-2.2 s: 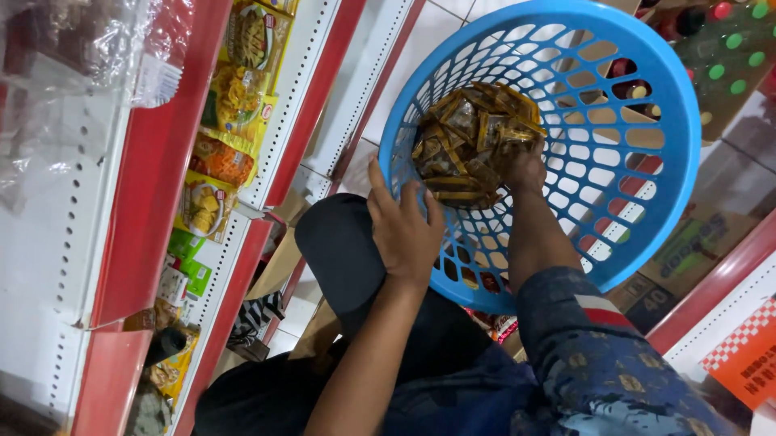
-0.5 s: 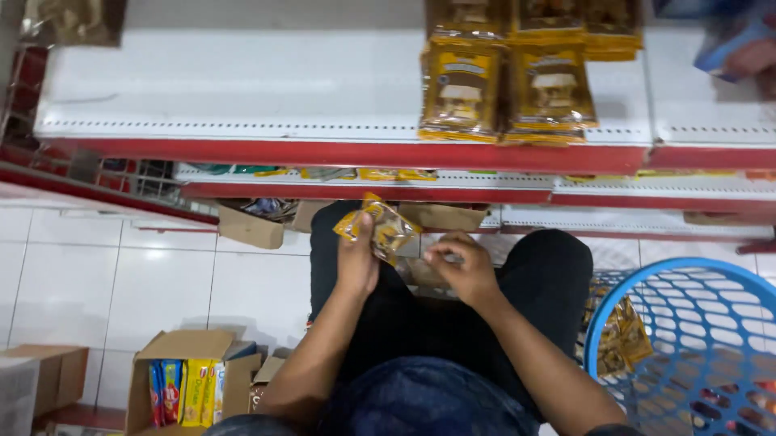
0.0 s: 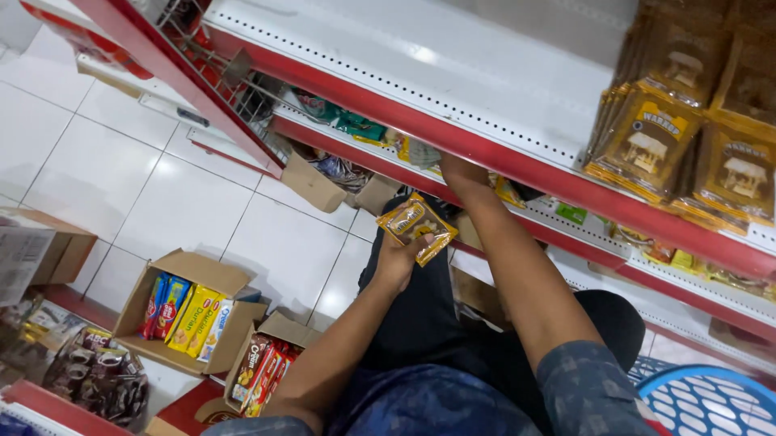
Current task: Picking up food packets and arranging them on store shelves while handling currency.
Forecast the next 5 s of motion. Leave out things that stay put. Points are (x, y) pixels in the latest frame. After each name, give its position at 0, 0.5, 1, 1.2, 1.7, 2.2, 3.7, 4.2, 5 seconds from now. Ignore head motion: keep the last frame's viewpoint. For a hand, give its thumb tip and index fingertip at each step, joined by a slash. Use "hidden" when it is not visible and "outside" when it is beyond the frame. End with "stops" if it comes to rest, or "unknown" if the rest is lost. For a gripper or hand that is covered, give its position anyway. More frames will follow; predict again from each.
yellow-brown coffee packet: (417, 228) (430, 257) (433, 240) (427, 252) (355, 242) (370, 245) (353, 216) (431, 267) (697, 258)
green checked cloth: (424, 153) (444, 225) (515, 286) (520, 249) (427, 256) (428, 143) (402, 158) stops
black handheld barcode scanner: (527, 191) (527, 191) (527, 191) (527, 191) (527, 191) (527, 191) (446, 183) (499, 190) (490, 192)
left hand: (431, 237)/(414, 206) (426, 231)/(447, 234) (420, 217)/(436, 219) (431, 226)/(456, 224) (313, 221)/(367, 214) (331, 225)/(358, 221) (324, 200)/(335, 195) (413, 245)/(445, 245) (674, 263)/(690, 225)
right hand: (440, 142)/(449, 127) (449, 259)/(442, 239) (533, 285)/(536, 266) (528, 270)/(533, 247) (456, 240)/(448, 227) (449, 155)/(453, 136) (440, 215)/(464, 191) (485, 190)/(497, 175) (755, 315)/(754, 285)

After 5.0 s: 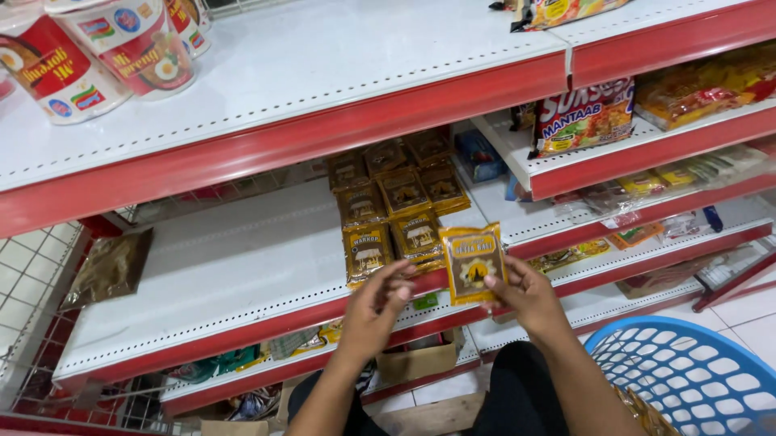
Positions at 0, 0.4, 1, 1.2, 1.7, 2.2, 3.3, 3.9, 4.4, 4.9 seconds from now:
yellow-brown coffee packet: (474, 264) (463, 191) (450, 189) (446, 186) (445, 189) (444, 186) stops
left hand: (402, 287)/(403, 262) (324, 237)/(324, 228) (314, 238)/(321, 234) (313, 240)/(320, 235) (315, 239)/(322, 234) (317, 240)/(324, 235) (631, 383)/(630, 361) (634, 362)/(628, 349) (631, 358)/(626, 351) (627, 361)/(619, 349)
right hand: (489, 276)/(486, 260) (474, 194)/(483, 184) (452, 209)/(469, 185) (448, 206)/(469, 185) (445, 209)/(460, 186) (447, 205)/(460, 183) (670, 430)/(661, 427) outside (613, 417)/(632, 413) (675, 400)/(682, 400)

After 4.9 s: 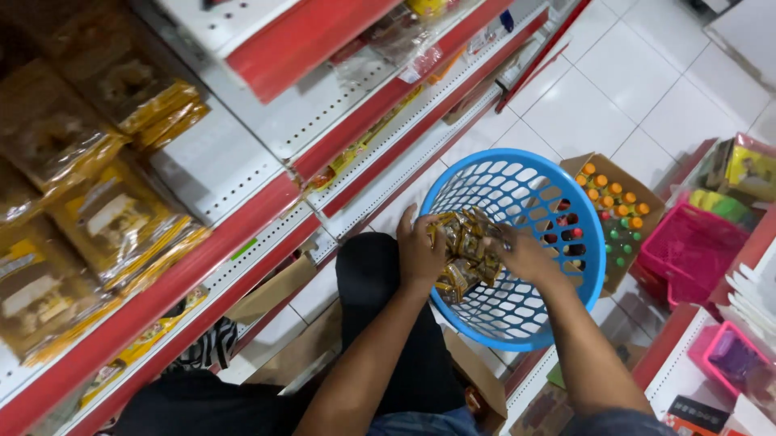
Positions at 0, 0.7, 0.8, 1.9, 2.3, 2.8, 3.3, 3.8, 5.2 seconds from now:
yellow-brown coffee packet: (491, 242) outside outside outside outside outside outside outside outside
green checked cloth: (69, 393) (69, 393) (69, 393) (225, 394) outside outside outside outside outside
left hand: (438, 235)/(430, 224) outside outside outside outside outside outside outside outside
right hand: (484, 246)/(491, 238) outside outside/(42, 433) (159, 408)/(165, 407) outside outside outside outside (31, 431)/(23, 408)

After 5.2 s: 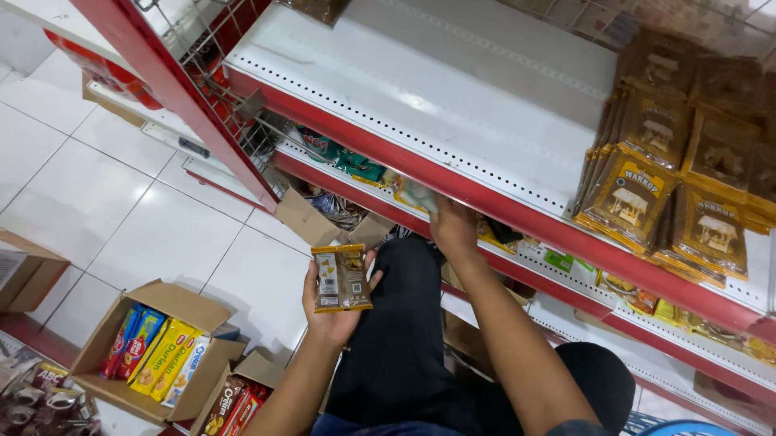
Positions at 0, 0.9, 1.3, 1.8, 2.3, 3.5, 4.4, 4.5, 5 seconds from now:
yellow-brown coffee packet: (341, 277) (334, 247) (342, 246) (356, 276) (423, 288) (769, 254) outside outside outside
green checked cloth: (420, 196) (400, 207) stops
black handheld barcode scanner: (501, 230) (416, 270) (378, 293) (440, 267) (482, 249) stops
left hand: (312, 261)/(346, 244) (311, 243)/(333, 234) (318, 242)/(336, 234) (343, 275)/(348, 255) (414, 282)/(429, 274) (542, 171)/(543, 160) (546, 176)/(548, 170) (547, 176)/(548, 170) (537, 183)/(538, 180)
right hand: (433, 205)/(438, 191) (428, 296)/(432, 269) (394, 321)/(392, 294) (469, 226)/(475, 208) (447, 319)/(447, 298) (747, 263)/(773, 275) (721, 258)/(725, 264) (719, 259)/(724, 263) (729, 300)/(714, 312)

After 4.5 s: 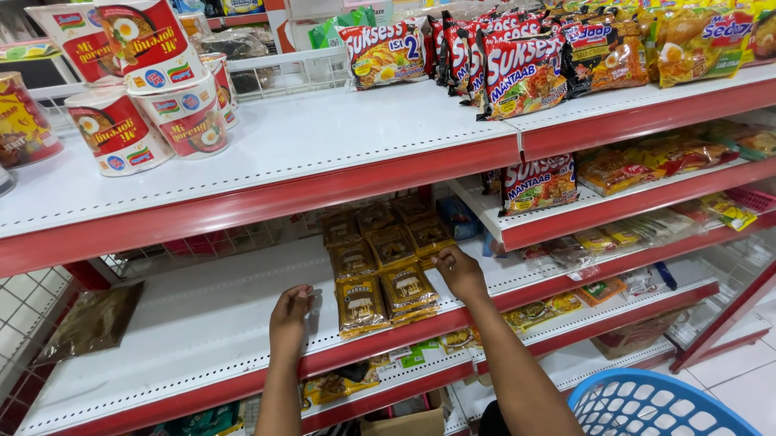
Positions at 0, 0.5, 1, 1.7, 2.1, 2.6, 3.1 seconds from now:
left hand: (305, 293)/(310, 288) (302, 301)/(308, 298) outside/(532, 433) (596, 415)/(588, 403) (599, 409)/(594, 404) (595, 407)/(588, 399) (590, 407)/(583, 393)
right hand: (433, 259)/(441, 258) (454, 274)/(460, 285) outside outside outside outside outside

